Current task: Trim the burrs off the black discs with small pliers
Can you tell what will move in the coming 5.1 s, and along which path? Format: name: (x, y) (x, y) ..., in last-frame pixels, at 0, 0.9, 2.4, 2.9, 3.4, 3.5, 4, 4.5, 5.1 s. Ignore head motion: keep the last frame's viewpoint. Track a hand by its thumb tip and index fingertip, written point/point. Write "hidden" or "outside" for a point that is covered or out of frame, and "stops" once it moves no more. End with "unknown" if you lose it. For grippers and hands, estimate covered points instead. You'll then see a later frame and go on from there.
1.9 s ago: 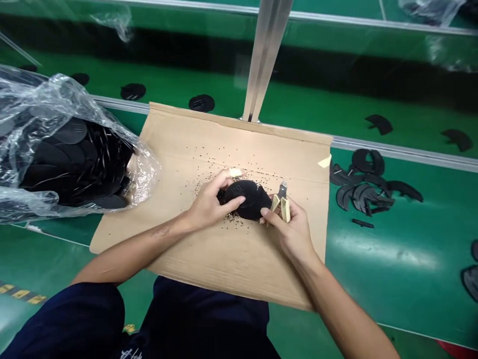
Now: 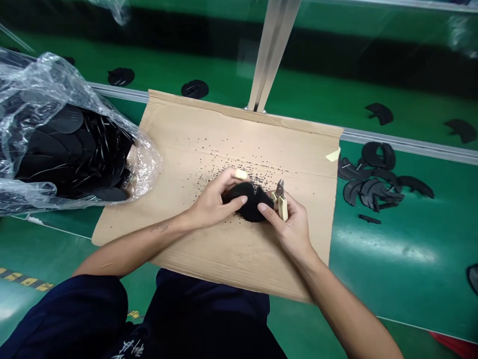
small yellow-handled pliers: (281, 199) (281, 200) (272, 219) (271, 222) (273, 220) (272, 218) (268, 209) (266, 213) (272, 201)
black oval disc: (239, 196) (242, 196) (242, 208) (242, 214) (241, 212) (239, 208) (235, 207) (237, 209) (231, 191)
black crescent-shaped plastic piece: (256, 205) (256, 204) (252, 211) (252, 216) (250, 214) (248, 210) (243, 208) (245, 211) (241, 192)
left hand: (248, 195)/(250, 181) (244, 192)/(247, 178) (253, 212)/(258, 198) (249, 215)/(255, 207) (256, 220)/(259, 203) (254, 217)/(258, 201) (250, 213)/(251, 201) (251, 218)/(254, 205) (248, 195)/(247, 183)
right hand: (258, 201)/(263, 197) (257, 202)/(262, 198) (260, 211)/(258, 209) (256, 216)/(255, 214) (254, 214)/(256, 214) (253, 212)/(254, 212) (263, 207)/(257, 198) (269, 203)/(261, 202) (262, 201)/(260, 194)

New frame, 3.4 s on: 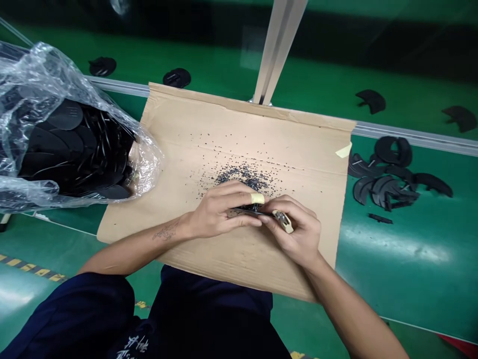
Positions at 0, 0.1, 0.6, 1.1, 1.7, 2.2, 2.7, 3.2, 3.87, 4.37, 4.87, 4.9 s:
small yellow-handled pliers: (282, 219) (281, 218) (275, 208) (273, 211) (280, 199) (265, 224) (274, 210) (272, 215) (288, 195) (282, 204) (277, 202) (277, 202)
black oval disc: (247, 210) (245, 207) (240, 205) (242, 207) (236, 188) (249, 206) (245, 206) (248, 213) (251, 64) (163, 64) (143, 63) (143, 63)
black crescent-shaped plastic piece: (257, 212) (254, 209) (249, 206) (251, 209) (246, 189) (254, 211) (254, 211) (257, 219) (262, 64) (169, 65) (148, 64) (148, 64)
left hand: (263, 219)/(267, 202) (261, 216)/(265, 199) (256, 212)/(258, 200) (258, 217)/(261, 204) (255, 193)/(253, 180) (242, 196)/(256, 200) (254, 208)/(254, 200) (257, 217)/(254, 208) (232, 67)/(234, 86) (170, 61)/(161, 48) (169, 53)/(162, 42) (172, 47)/(166, 39)
right hand: (261, 212)/(263, 213) (259, 210)/(261, 210) (270, 205)/(264, 196) (276, 201)/(268, 199) (269, 199)/(267, 192) (264, 212)/(261, 211) (276, 202)/(269, 200) (281, 201)/(272, 204) (291, 195)/(286, 189) (288, 200)/(282, 198) (286, 202)/(278, 194) (285, 202)/(278, 194)

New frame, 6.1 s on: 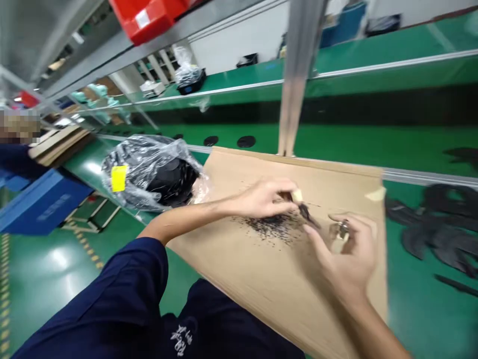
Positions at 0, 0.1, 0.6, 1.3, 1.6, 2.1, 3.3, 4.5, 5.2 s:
small yellow-handled pliers: (341, 235) (310, 235) (309, 223) (310, 230) (298, 230) (298, 232) (290, 244) stops
black crescent-shaped plastic piece: (306, 214) (289, 223) (292, 221) (290, 240) (282, 238) (282, 236) (276, 237) (274, 239) (272, 240)
black oval disc: hidden hidden (179, 171) (282, 221) (268, 225) (268, 224) (265, 229) stops
left hand: (298, 202)/(297, 204) (280, 220)/(282, 218) (175, 176)/(178, 170) (272, 230)/(278, 230) (276, 226)/(277, 216) (275, 225)/(272, 215) (273, 235)/(280, 218) (271, 237)/(277, 223) (273, 238)/(273, 229)
right hand: (304, 222)/(321, 213) (288, 227)/(292, 222) (287, 217)/(293, 219) (286, 224)/(287, 222) (277, 227)/(279, 229) (276, 227)/(280, 229) (283, 236)/(275, 230) (276, 239)/(275, 234) (275, 240)/(270, 235)

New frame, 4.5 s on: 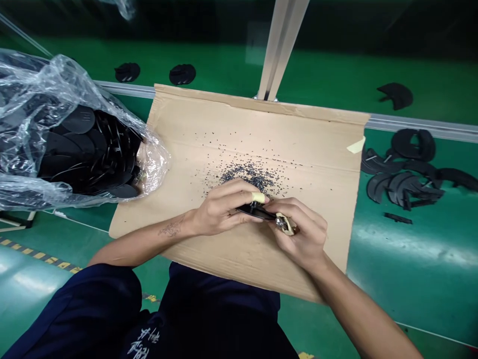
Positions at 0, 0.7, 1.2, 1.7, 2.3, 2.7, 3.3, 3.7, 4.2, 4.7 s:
small yellow-handled pliers: (284, 223) (283, 225) (292, 216) (280, 207) (280, 212) (278, 205) (271, 226) (289, 207) (281, 212) (286, 206)
black crescent-shaped plastic piece: (263, 213) (260, 215) (260, 208) (258, 205) (258, 212) (257, 208) (259, 209) (261, 211) (265, 218) (266, 212)
left hand: (264, 220)/(271, 200) (266, 221)/(265, 208) (260, 211)/(267, 198) (259, 209)/(269, 195) (259, 211)/(271, 204) (258, 209)/(269, 197) (250, 199)/(263, 196) (249, 200)/(262, 198) (257, 210)/(264, 205) (262, 215)/(270, 202)
right hand: (266, 215)/(267, 213) (265, 216)/(261, 215) (268, 211)/(269, 202) (275, 203)/(269, 193) (282, 201)/(273, 199) (281, 198)/(271, 192) (276, 208)/(266, 209) (286, 199)/(278, 192) (279, 200)/(275, 194) (292, 200)/(278, 194)

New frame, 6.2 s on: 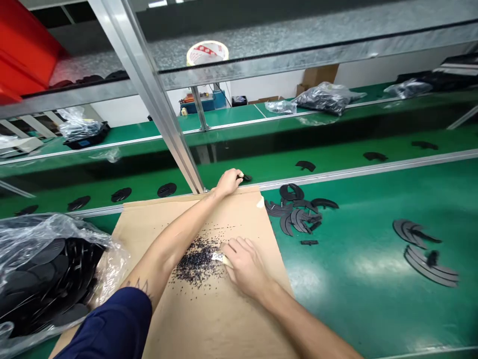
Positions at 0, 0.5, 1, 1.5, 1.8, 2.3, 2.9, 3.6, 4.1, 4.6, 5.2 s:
small yellow-handled pliers: (221, 258) (214, 261) (212, 252) (218, 249) (215, 255) (212, 256) (211, 261) (207, 273) (205, 273) (208, 275) (202, 277)
black crescent-shaped plastic piece: (245, 178) (197, 255) (202, 253) (210, 256) (207, 260) (201, 262) (200, 262) (194, 275) (193, 274) (196, 277) (182, 300)
black oval disc: hidden hidden (68, 242) (197, 255) (193, 258) (187, 261) (186, 264) (182, 277) (182, 275) (187, 279) (167, 305)
left hand: (241, 177)/(244, 178) (180, 270)/(188, 258) (58, 250)/(58, 256) (192, 259)/(192, 244) (189, 260)/(192, 241) (189, 259)/(191, 245) (190, 261)/(192, 262) (187, 276)/(191, 265) (190, 279)/(193, 265) (188, 275)/(194, 270) (183, 288)/(187, 287)
right hand: (227, 256)/(222, 252) (202, 259)/(199, 256) (195, 253)/(206, 251) (199, 253)/(209, 254) (196, 257)/(206, 258) (192, 259)/(203, 259) (194, 263)/(200, 256) (198, 274)/(192, 271) (191, 277)/(193, 274) (197, 277)/(193, 275) (187, 285)/(189, 283)

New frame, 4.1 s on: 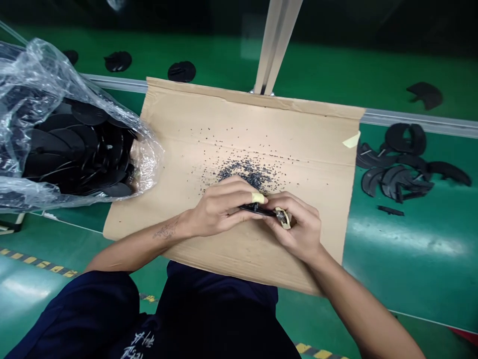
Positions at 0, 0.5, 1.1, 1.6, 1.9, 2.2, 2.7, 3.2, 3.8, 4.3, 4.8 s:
small yellow-handled pliers: (282, 217) (281, 218) (282, 223) (287, 209) (296, 199) (278, 202) (275, 207) (271, 199) (293, 220) (275, 207) (291, 200)
black crescent-shaped plastic piece: (261, 210) (260, 212) (249, 232) (257, 202) (245, 189) (253, 198) (254, 205) (257, 201) (258, 205) (261, 213) (260, 207)
black oval disc: (250, 207) (251, 212) (233, 233) (244, 201) (235, 188) (244, 195) (245, 202) (246, 198) (247, 198) (249, 206) (249, 202)
left hand: (263, 217)/(271, 204) (257, 210)/(262, 206) (257, 226)/(255, 221) (259, 209)/(261, 193) (252, 194)/(257, 180) (250, 196)/(260, 187) (253, 204)/(262, 195) (256, 201)/(259, 192) (245, 192)/(260, 189) (252, 201)/(265, 197) (253, 204)/(264, 193)
right hand: (259, 213)/(263, 211) (262, 212)/(261, 211) (258, 222)/(259, 220) (265, 204)/(270, 197) (270, 206)/(279, 183) (268, 202)/(267, 181) (274, 200)/(268, 190) (275, 194)/(270, 185) (275, 211)/(270, 205) (279, 198)/(270, 188) (287, 193)/(277, 191)

